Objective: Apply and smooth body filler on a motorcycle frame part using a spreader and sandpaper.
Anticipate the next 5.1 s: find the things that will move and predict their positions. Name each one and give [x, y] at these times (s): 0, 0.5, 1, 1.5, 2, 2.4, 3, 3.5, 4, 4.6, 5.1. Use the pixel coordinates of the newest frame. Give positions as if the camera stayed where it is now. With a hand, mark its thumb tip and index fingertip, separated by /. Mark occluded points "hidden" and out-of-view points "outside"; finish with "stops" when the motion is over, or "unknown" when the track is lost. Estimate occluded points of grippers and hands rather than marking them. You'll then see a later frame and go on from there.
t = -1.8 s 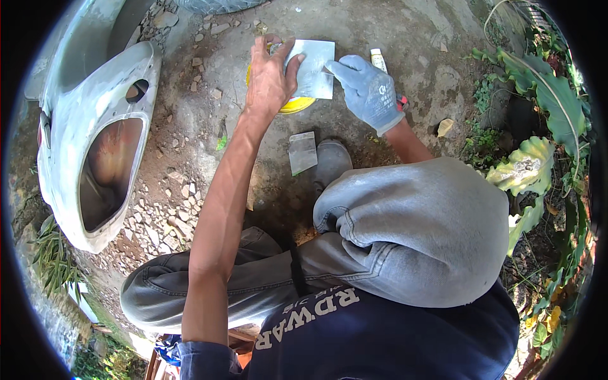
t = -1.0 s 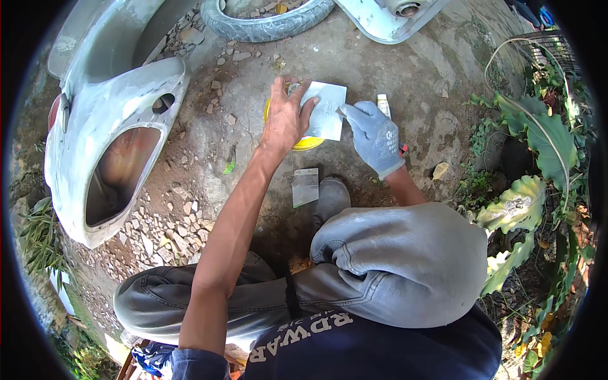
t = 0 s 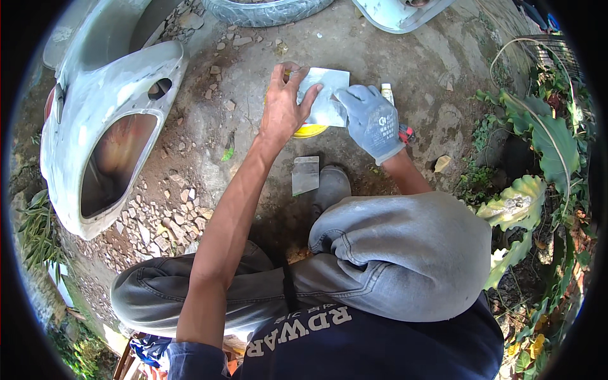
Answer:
wide metal putty knife: [326, 95] [323, 99] [323, 100] [323, 97] [329, 96] [332, 98] [334, 96] [330, 104] [326, 110] stops
small gray sandpaper piece: [336, 97] [329, 111] [328, 122] [334, 109] [347, 105] [344, 127] [341, 114] [370, 112] [345, 112] [341, 90] [342, 93]
left hand: [320, 89]/[308, 71] [315, 91]/[304, 74] [311, 89]/[305, 74] [310, 87]/[305, 73] [315, 91]/[308, 77] [315, 90]/[308, 76] [317, 89]/[307, 78] [325, 79]/[305, 72] [343, 84]/[336, 73] [335, 77]/[323, 75] [340, 77]/[320, 76]
right hand: [351, 117]/[339, 99] [344, 120]/[334, 107] [342, 131]/[331, 115] [348, 123]/[338, 108] [356, 122]/[349, 109] [357, 135]/[349, 121] [351, 125]/[344, 109] [380, 118]/[376, 105] [353, 120]/[348, 108] [351, 100]/[344, 90] [352, 102]/[343, 93]

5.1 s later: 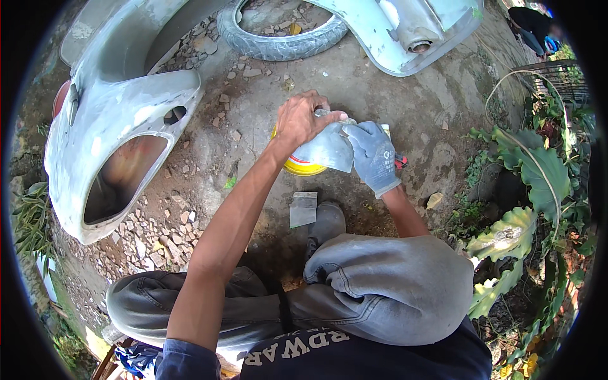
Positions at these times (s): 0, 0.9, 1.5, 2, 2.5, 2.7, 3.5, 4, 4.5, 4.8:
right hand: [352, 140]/[345, 130] [349, 146]/[342, 135] [352, 146]/[346, 135] [353, 147]/[347, 135] [353, 141]/[347, 129] [353, 140]/[347, 130] [349, 148]/[342, 135] [353, 128]/[347, 120] [349, 139]/[342, 126] [344, 140]/[339, 129]

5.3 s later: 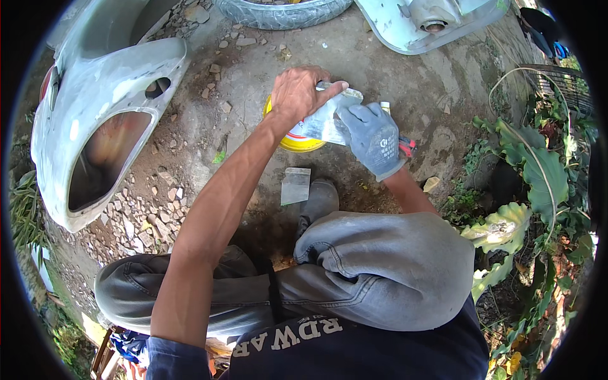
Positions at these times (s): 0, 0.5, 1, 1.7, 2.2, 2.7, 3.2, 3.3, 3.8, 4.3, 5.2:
small gray sandpaper piece: [337, 114] [336, 116] [341, 100] [332, 120] [339, 117] [336, 124] [341, 116] [338, 120] [355, 113] [345, 101] [347, 105]
left hand: [346, 88]/[324, 82] [344, 87]/[323, 83] [347, 86]/[327, 81] [337, 86]/[317, 81] [339, 85]/[321, 77] [338, 86]/[321, 78] [339, 86]/[320, 78] [340, 85]/[321, 77] [344, 83]/[329, 77] [350, 86]/[329, 73] [353, 85]/[335, 74]
right hand: [347, 125]/[340, 111] [347, 127]/[340, 113] [352, 123]/[344, 107] [342, 133]/[334, 118] [344, 125]/[341, 112] [347, 131]/[342, 118] [350, 130]/[343, 114] [349, 129]/[344, 116] [357, 127]/[351, 112] [351, 110]/[349, 100] [352, 123]/[350, 111]

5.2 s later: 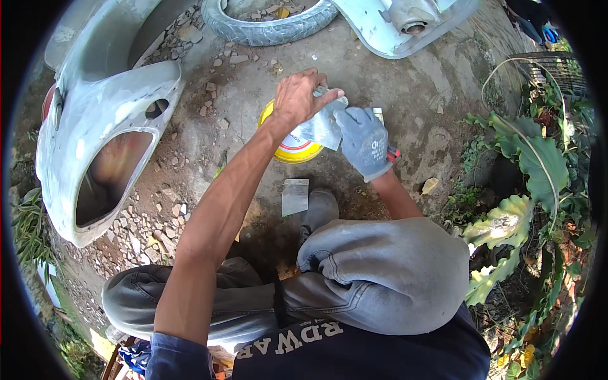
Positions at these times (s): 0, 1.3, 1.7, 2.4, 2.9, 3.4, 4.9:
wide metal putty knife: [320, 124] [314, 117] [314, 115] [311, 119] [312, 113] stops
small gray sandpaper piece: [334, 116] [327, 123] [334, 116] [327, 131] [327, 128] [325, 132] [334, 105]
right hand: [341, 133]/[337, 121] [337, 130]/[331, 120] [340, 128]/[335, 117] [338, 140]/[330, 126] [338, 139]/[331, 127] [336, 138]/[330, 128] [341, 113]/[338, 106]

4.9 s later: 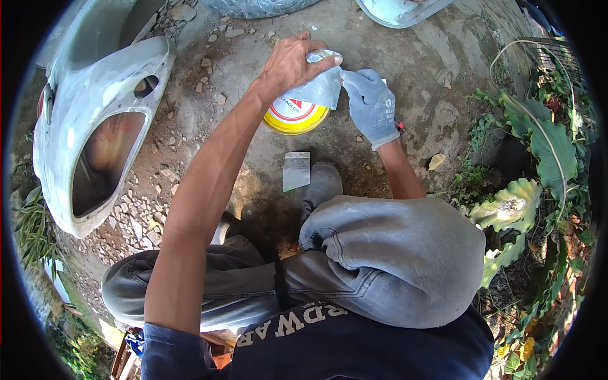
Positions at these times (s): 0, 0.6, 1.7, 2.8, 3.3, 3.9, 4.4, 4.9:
small gray sandpaper piece: [340, 77] [335, 108] [335, 94] [338, 90] [337, 85] [352, 88] [342, 89] [341, 97]
left hand: [338, 68]/[322, 51] [336, 65]/[320, 48] [333, 61]/[312, 48] [309, 65]/[288, 59] [301, 69]/[284, 63] stops
right hand: [348, 85]/[344, 78] [341, 114]/[336, 100] [342, 105]/[337, 92] [346, 98]/[342, 85] [346, 98]/[340, 85] [357, 95]/[354, 84] [350, 101]/[346, 89] [348, 102]/[344, 92]

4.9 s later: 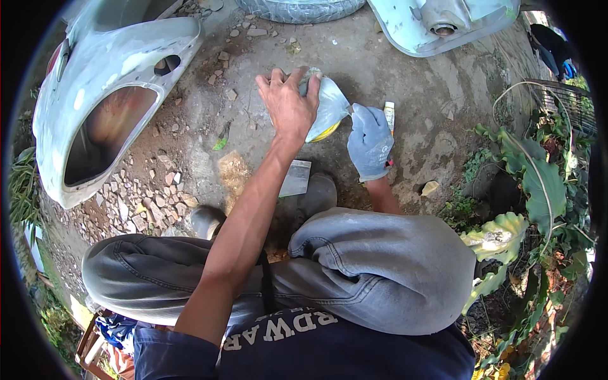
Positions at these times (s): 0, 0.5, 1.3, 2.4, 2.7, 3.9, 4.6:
wide metal putty knife: [327, 104] [329, 104] [327, 104] [340, 109] [340, 109] [336, 106] [332, 111]
small gray sandpaper piece: [351, 109] [347, 106] [345, 105] [353, 109] [351, 113] [352, 95] [342, 105]
left hand: [317, 78]/[304, 69] [315, 77]/[301, 70] [316, 75]/[302, 68] [325, 80]/[306, 75] [326, 79]/[309, 75] [324, 82]/[304, 81] [326, 81]/[305, 81]

